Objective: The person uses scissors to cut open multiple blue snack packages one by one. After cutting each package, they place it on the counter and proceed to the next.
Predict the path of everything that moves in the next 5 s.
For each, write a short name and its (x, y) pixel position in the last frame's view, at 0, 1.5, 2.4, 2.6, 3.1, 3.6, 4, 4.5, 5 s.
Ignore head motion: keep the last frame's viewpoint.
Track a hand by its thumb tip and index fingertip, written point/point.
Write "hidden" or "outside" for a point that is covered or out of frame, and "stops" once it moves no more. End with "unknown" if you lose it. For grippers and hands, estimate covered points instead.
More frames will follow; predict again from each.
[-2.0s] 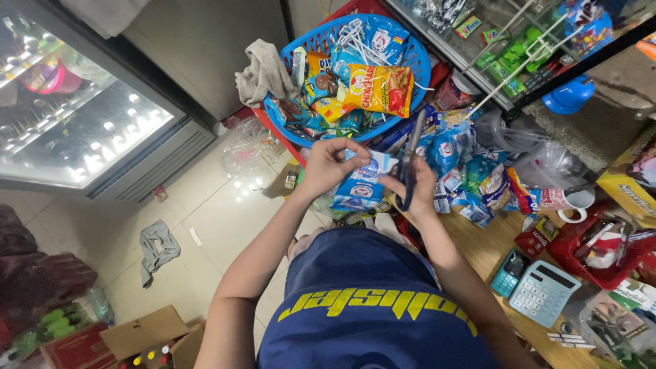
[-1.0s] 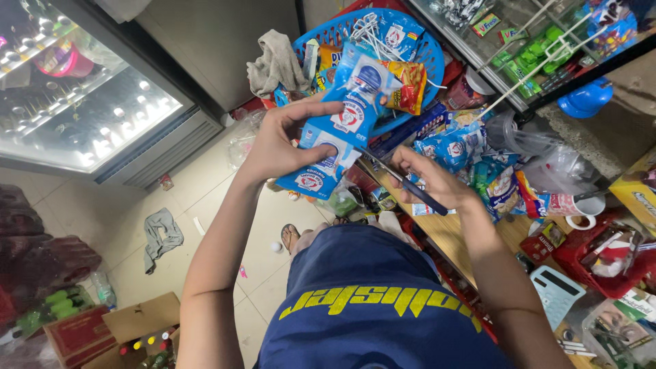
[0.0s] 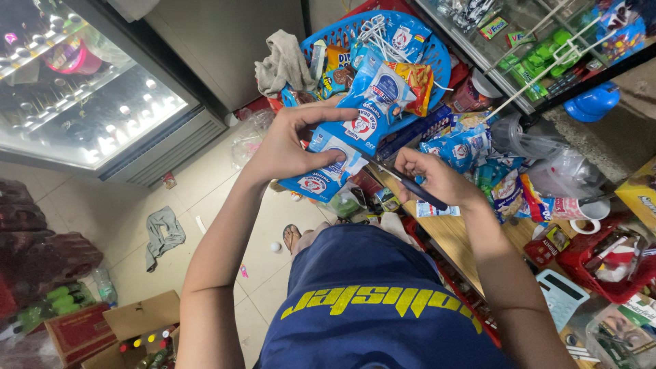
dark-handled scissors: (402, 179) (408, 188) (457, 200) (459, 187) (489, 230) (463, 221) (449, 223) (449, 231) (478, 232)
teal Eden sachet strip: hidden hidden hidden hidden hidden (371, 108) (375, 93) (390, 60) (450, 127)
blue Bear Brand sachet: (373, 100) (366, 139) (427, 138) (424, 156) stops
blue Bear Brand sachet: (323, 167) (338, 186) (428, 160) hidden hidden hidden hidden hidden hidden
left hand: (340, 158)/(354, 116) (343, 180)/(357, 148) (430, 178)/(441, 162) (414, 209)/(423, 199) (417, 162)/(422, 151) (352, 97)/(347, 89) (366, 101)/(369, 82) (389, 38)/(396, 13) (428, 177)/(452, 106)
right hand: (394, 186)/(400, 178) (410, 185)/(413, 186) (451, 211)/(464, 210) (456, 198)/(467, 195) (483, 233)/(491, 237) (453, 227)/(462, 233) (440, 230)/(451, 232) (440, 236)/(451, 237) (472, 241)/(482, 247)

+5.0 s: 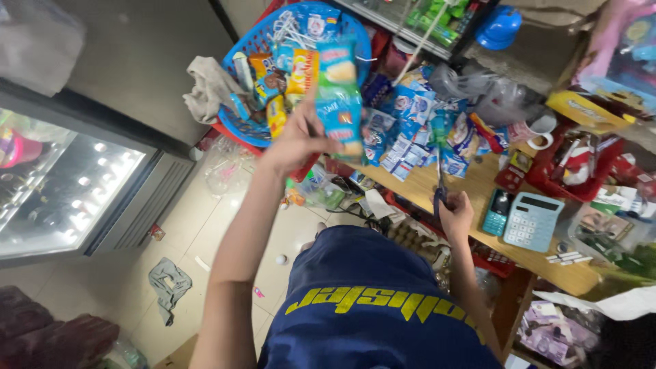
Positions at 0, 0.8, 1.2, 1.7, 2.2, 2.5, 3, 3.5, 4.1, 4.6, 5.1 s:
dark-handled scissors: (441, 188) (471, 188) (458, 184) stops
teal Eden sachet strip: (339, 100) (465, 153) (434, 146) (328, 147) (180, 95) (174, 102) (231, 76) (304, 93) stops
yellow-orange chicharon bag: (303, 74) (303, 74) (303, 74) (303, 74) (289, 76) (273, 40) (272, 50) (272, 60) stops
blue Bear Brand sachet: hidden hidden hidden hidden hidden hidden hidden (393, 140) (409, 136) (429, 150) (431, 163)
left hand: (341, 153)/(340, 81) (467, 167)/(464, 150) (436, 165)/(424, 143) (311, 132)/(290, 108) (189, 111)/(155, 86) (182, 116)/(148, 91) (233, 90)/(189, 65) (297, 101)/(295, 98) (406, 152)/(390, 123) (432, 159)/(416, 143) (412, 157)/(412, 154)
right hand: (435, 198)/(446, 200) (481, 199)/(489, 189) (430, 190)/(424, 185) (356, 189)/(355, 170) (306, 82)/(324, 58) (302, 49)/(318, 28) (373, 128)/(375, 123) (499, 148)/(499, 152) (575, 165)/(579, 164) (561, 148)/(566, 152) (615, 140)/(597, 149)

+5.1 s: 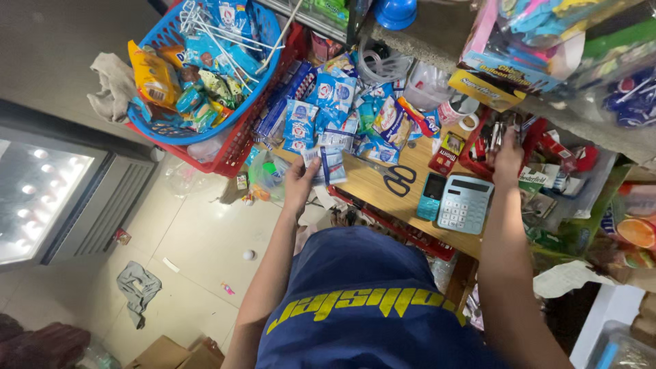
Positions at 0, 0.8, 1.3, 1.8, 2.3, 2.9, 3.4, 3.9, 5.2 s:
metal hole punch: (504, 131) hidden hidden (365, 147) (376, 131) (375, 143) (376, 141) (371, 144) (341, 186)
blue Bear Brand sachet: (327, 166) (346, 171) (335, 167) (295, 161) (301, 148) (301, 160) (299, 162) (294, 146) (290, 153)
left hand: (316, 160)/(319, 156) (337, 157)/(345, 155) (323, 158)/(327, 153) (294, 162)/(297, 152) (296, 170)/(295, 155) (307, 173)/(302, 153) (300, 186)/(308, 159) (312, 177)/(312, 166) (319, 180)/(313, 169)
right hand: (507, 127)/(495, 136) (358, 166)/(354, 147) (364, 163)/(355, 151) (364, 161)/(353, 160) (339, 167)/(349, 156) (350, 168)/(354, 157) (346, 154)/(353, 146) (344, 162)/(347, 162) (327, 192)/(331, 182)

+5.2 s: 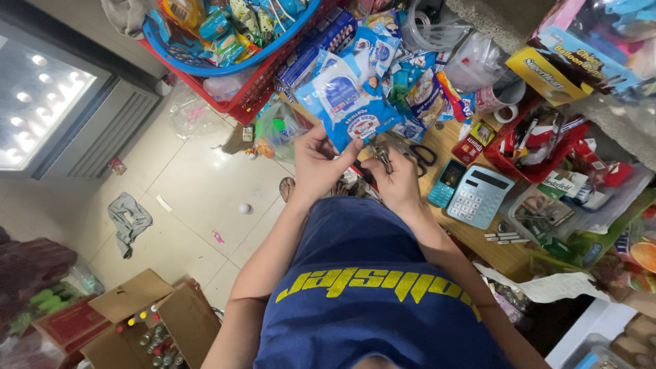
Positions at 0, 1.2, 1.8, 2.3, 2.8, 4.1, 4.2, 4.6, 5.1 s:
metal hole punch: (380, 154) (381, 106) (413, 94) (419, 106) (413, 114) (370, 138) (372, 141) (391, 152) (398, 84)
blue Bear Brand sachet: (348, 103) (376, 147) (383, 146) stops
blue Bear Brand sachet: hidden (360, 98) (344, 98) (370, 144) (350, 96) (331, 84) (334, 94) (362, 129) (363, 131)
left hand: (359, 143)/(355, 130) (380, 176)/(363, 142) (352, 121)/(349, 113) (347, 154)/(358, 137) (362, 132)/(358, 116) (351, 119)/(340, 105) (346, 124)/(334, 111) (363, 151)/(353, 128) (348, 151)/(335, 131)
right hand: (365, 156)/(369, 147) (373, 119)/(375, 113) (387, 109)/(384, 107) (400, 124)/(399, 118) (387, 126)/(386, 126) (364, 151)/(365, 141) (366, 155)/(372, 150) (388, 164)/(392, 147) (390, 79)/(389, 72)

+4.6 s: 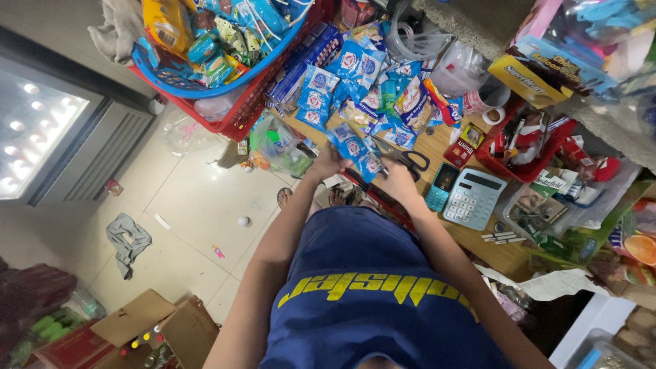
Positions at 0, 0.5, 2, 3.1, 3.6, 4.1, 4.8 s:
metal hole punch: (379, 162) (382, 96) (380, 133) (370, 150) (370, 145) (380, 93) (395, 98)
blue Bear Brand sachet: (369, 68) (367, 71) (332, 92) (339, 101) (318, 92) (335, 159) (343, 153)
blue Bear Brand sachet: hidden hidden hidden hidden hidden (362, 106) (371, 126)
left hand: (352, 162)/(340, 141) (337, 164)/(323, 145) (342, 136)/(329, 105) (349, 141)/(336, 115) (331, 129)/(317, 107) (339, 174)/(330, 164) (367, 149)/(353, 126)
right hand: (377, 174)/(380, 157) (374, 92)/(372, 84) (372, 142)/(364, 143) (356, 157)/(359, 146) (368, 155)/(367, 159) (372, 106)/(378, 88) (392, 111)/(400, 99)

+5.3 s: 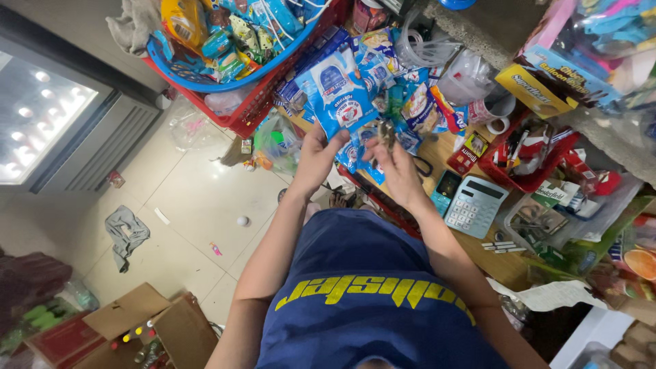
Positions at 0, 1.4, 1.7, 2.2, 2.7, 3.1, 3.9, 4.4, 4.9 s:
metal hole punch: (386, 135) (374, 152) (375, 154) (395, 142) (421, 143) (424, 153) (392, 141) (388, 149) (388, 153)
blue Bear Brand sachet: (319, 107) (319, 107) (319, 107) (319, 107) (319, 107) (349, 82) hidden hidden hidden
blue Bear Brand sachet: (338, 94) (345, 103) (349, 107) (348, 108) (376, 149) (391, 146) hidden hidden hidden
left hand: (344, 134)/(343, 121) (355, 146)/(349, 120) (358, 149)/(352, 123) (354, 144)/(345, 130) (360, 162)/(352, 139) (331, 114)/(315, 85) (372, 117)/(367, 93) (372, 135)/(355, 100) (373, 136)/(347, 87)
right hand: (378, 146)/(371, 144) (363, 160)/(364, 162) (364, 160)/(365, 157) (390, 153)/(384, 155) (407, 154)/(407, 152) (411, 159)/(410, 156) (384, 152)/(384, 140) (380, 159)/(382, 145) (380, 164)/(378, 150)

